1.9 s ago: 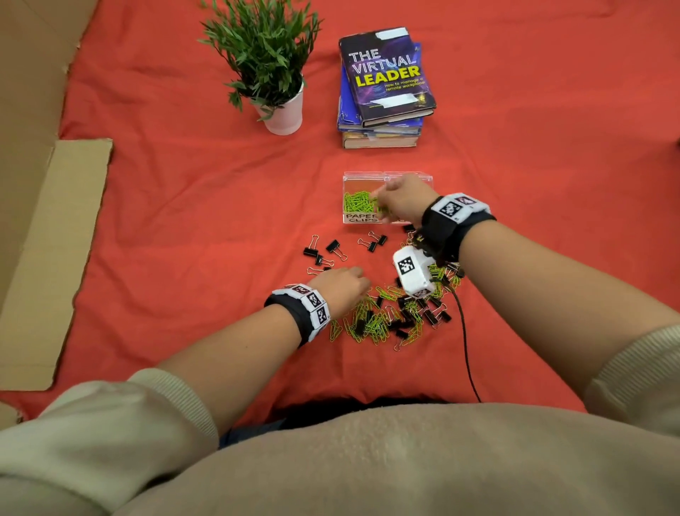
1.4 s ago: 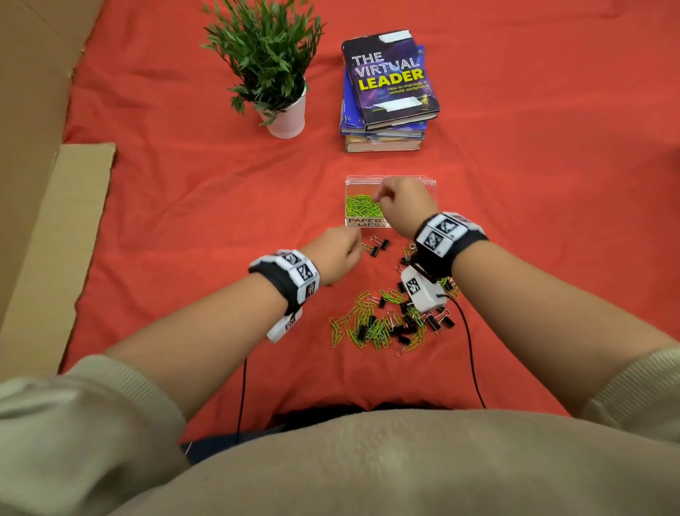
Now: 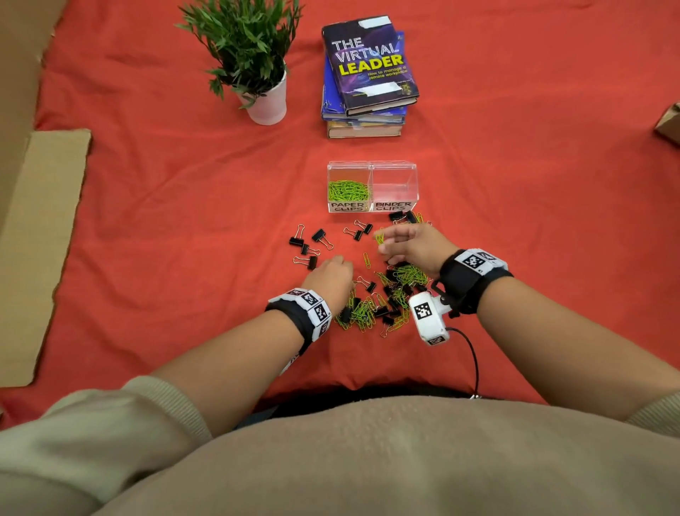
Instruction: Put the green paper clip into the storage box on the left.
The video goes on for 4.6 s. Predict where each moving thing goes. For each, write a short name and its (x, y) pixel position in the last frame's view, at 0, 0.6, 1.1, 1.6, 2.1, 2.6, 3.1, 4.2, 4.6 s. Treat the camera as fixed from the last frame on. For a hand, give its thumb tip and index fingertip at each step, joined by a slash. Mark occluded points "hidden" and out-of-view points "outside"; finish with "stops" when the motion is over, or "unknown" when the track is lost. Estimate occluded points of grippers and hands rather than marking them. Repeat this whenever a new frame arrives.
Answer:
black binder clip: (345, 315) (345, 315) (347, 305) (337, 283) (319, 246) (312, 244) stops
small bunch of green paper clips: (379, 238) hidden hidden hidden hidden hidden (358, 254) (359, 297) (354, 293)
left hand: (351, 281)/(346, 274) (324, 258)/(336, 262) (346, 316)/(349, 300) (338, 290)/(340, 273) (319, 252)/(317, 235) (351, 298)/(335, 282) (347, 296)/(337, 285) (325, 278)/(332, 284) (311, 291)/(331, 284)
right hand: (379, 251)/(374, 240) (364, 257)/(376, 262) (374, 252)/(380, 256) (368, 274)/(377, 278) (365, 278)/(354, 269) (362, 285)/(364, 277) (363, 262)/(364, 261) (358, 308)/(361, 295) (337, 320)/(353, 303)

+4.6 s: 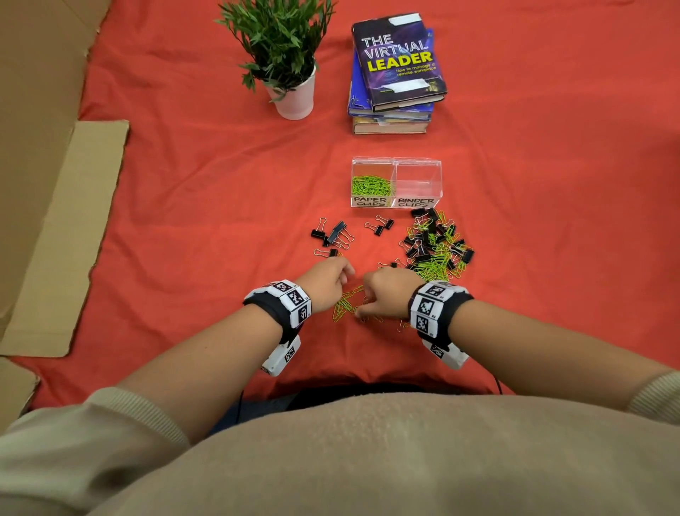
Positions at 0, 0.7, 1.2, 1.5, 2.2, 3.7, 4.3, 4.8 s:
bunch of green paper clips: hidden hidden hidden hidden hidden hidden (381, 288) (390, 274)
left hand: (330, 282)/(351, 276) (343, 313)/(337, 296) (340, 291)/(336, 290) (354, 236)/(350, 237) (358, 214)/(368, 215) (339, 280)/(330, 275) (329, 282)/(336, 277) (339, 300)/(336, 293)
right hand: (355, 312)/(371, 296) (366, 284)/(372, 287) (372, 174)/(373, 175) (389, 178)/(376, 175) (400, 264)/(390, 257) (381, 280)/(381, 279) (384, 292)/(382, 284) (378, 261)/(377, 273)

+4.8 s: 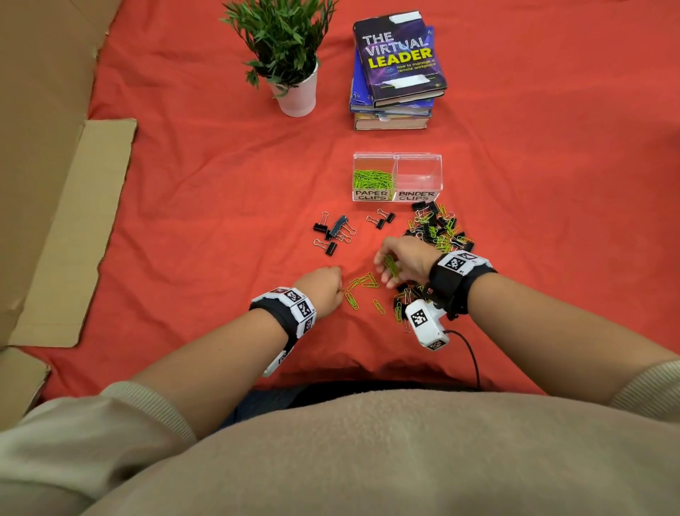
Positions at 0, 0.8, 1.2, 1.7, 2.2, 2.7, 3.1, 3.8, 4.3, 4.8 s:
bunch of green paper clips: (391, 265) (364, 285) (379, 259) (390, 274) hidden hidden hidden (392, 250) (350, 279) (379, 260)
left hand: (341, 292)/(338, 285) (337, 265)/(352, 268) (351, 301)/(352, 279) (354, 295)/(351, 289) (351, 266)/(353, 266) (356, 278)/(356, 283) (355, 303)/(351, 302) (347, 274)/(340, 276) (338, 288)/(332, 288) (374, 181)/(371, 182)
right hand: (379, 252)/(378, 264) (371, 286)/(368, 285) (388, 264)/(386, 265) (373, 267)/(379, 275) (377, 303)/(383, 303) (377, 301)/(385, 301) (378, 271)/(371, 278) (380, 261)/(382, 262) (357, 277)/(351, 272) (382, 260)/(386, 266)

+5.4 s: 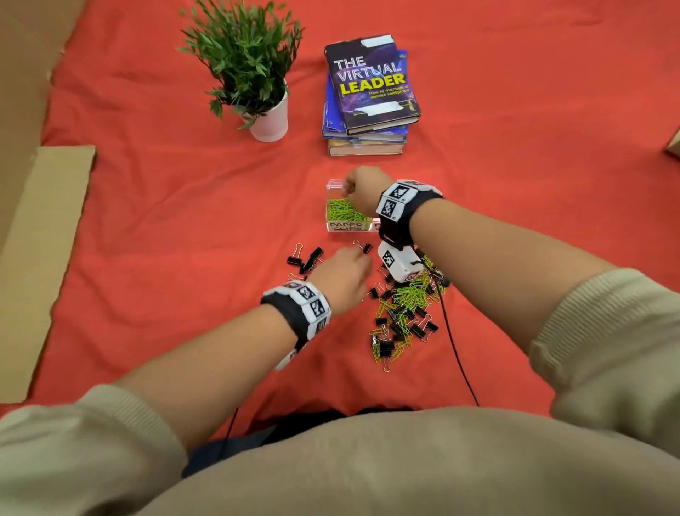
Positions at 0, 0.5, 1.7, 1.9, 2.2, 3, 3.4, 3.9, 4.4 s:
small bunch of green paper clips: hidden hidden hidden hidden (399, 318) hidden hidden (382, 299) (391, 292)
left hand: (360, 281)/(362, 274) (363, 301)/(375, 290) (354, 340)/(359, 334) (355, 344)/(356, 341) (345, 316)/(353, 311) (347, 316)/(347, 317) (333, 293)/(344, 291) (350, 311)/(346, 303) (353, 290)/(350, 293)
right hand: (355, 194)/(347, 197) (405, 265)/(398, 271) (400, 350)/(398, 342) (400, 342)/(401, 342) (405, 319)/(402, 316) (393, 321)/(397, 327) (391, 316)/(394, 318) (389, 292)/(390, 293) (384, 299)/(387, 304)

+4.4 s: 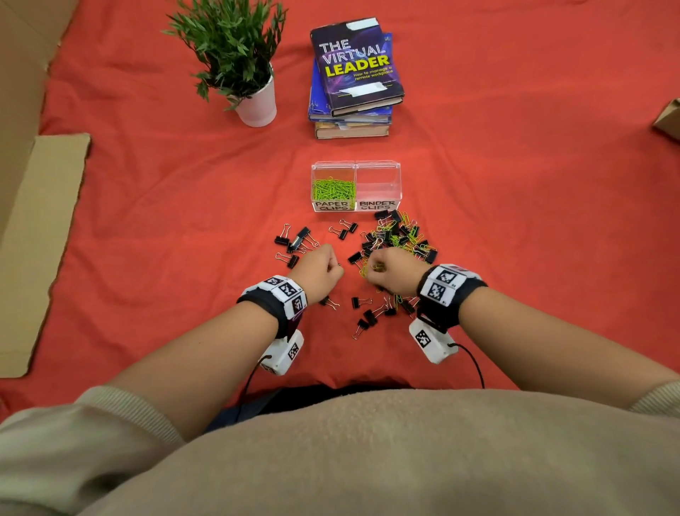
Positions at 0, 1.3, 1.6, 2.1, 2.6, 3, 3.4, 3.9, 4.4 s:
bunch of green paper clips: hidden hidden hidden hidden hidden (360, 246) (340, 172) hidden hidden
small bunch of green paper clips: (374, 267) (399, 275) hidden hidden hidden hidden hidden hidden hidden
left hand: (337, 266)/(335, 268) (373, 269)/(368, 264) (386, 271)/(377, 258) (359, 269)/(355, 265) (370, 272)/(364, 261) (356, 248)/(349, 251) (337, 171)/(330, 173) (320, 195)/(324, 188) (331, 273)/(337, 264)
right hand: (367, 274)/(371, 278) (400, 269)/(400, 277) (417, 269)/(416, 275) (382, 271)/(383, 258) (396, 279)/(386, 266) (388, 276)/(391, 278) (391, 225)/(395, 238) (345, 170)/(354, 175) (354, 210)/(346, 216)

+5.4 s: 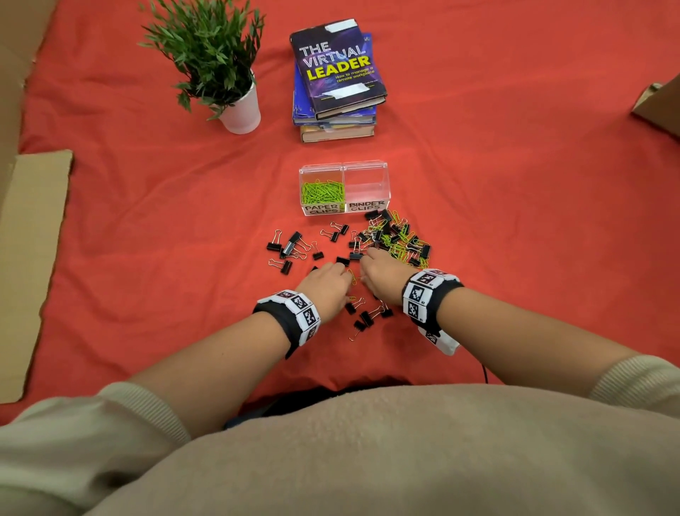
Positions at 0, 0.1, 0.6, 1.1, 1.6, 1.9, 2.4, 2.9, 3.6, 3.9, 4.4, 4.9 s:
few green paper clips: hidden hidden (392, 276) (402, 267) (411, 259) (413, 260) (416, 262) (419, 258) (423, 252) (418, 248) (407, 240) (396, 231)
left hand: (350, 295)/(346, 285) (349, 294)/(346, 287) (350, 266)/(355, 265) (347, 277)/(350, 271) (360, 258)/(366, 261) (362, 247)/(368, 254) (365, 258)/(368, 246) (384, 285)/(382, 272) (372, 272)/(368, 274) (361, 253)/(361, 250) (348, 248)/(356, 261) (357, 272)/(355, 262)
right hand: (364, 277)/(366, 272) (369, 274)/(367, 275) (396, 268)/(397, 281) (384, 290)/(393, 297) (419, 257)/(415, 261) (397, 274)/(393, 276) (422, 264)/(414, 253) (414, 265)/(416, 258) (428, 247)/(416, 249) (411, 255)/(408, 260) (405, 275)/(405, 272) (395, 239)/(397, 244)

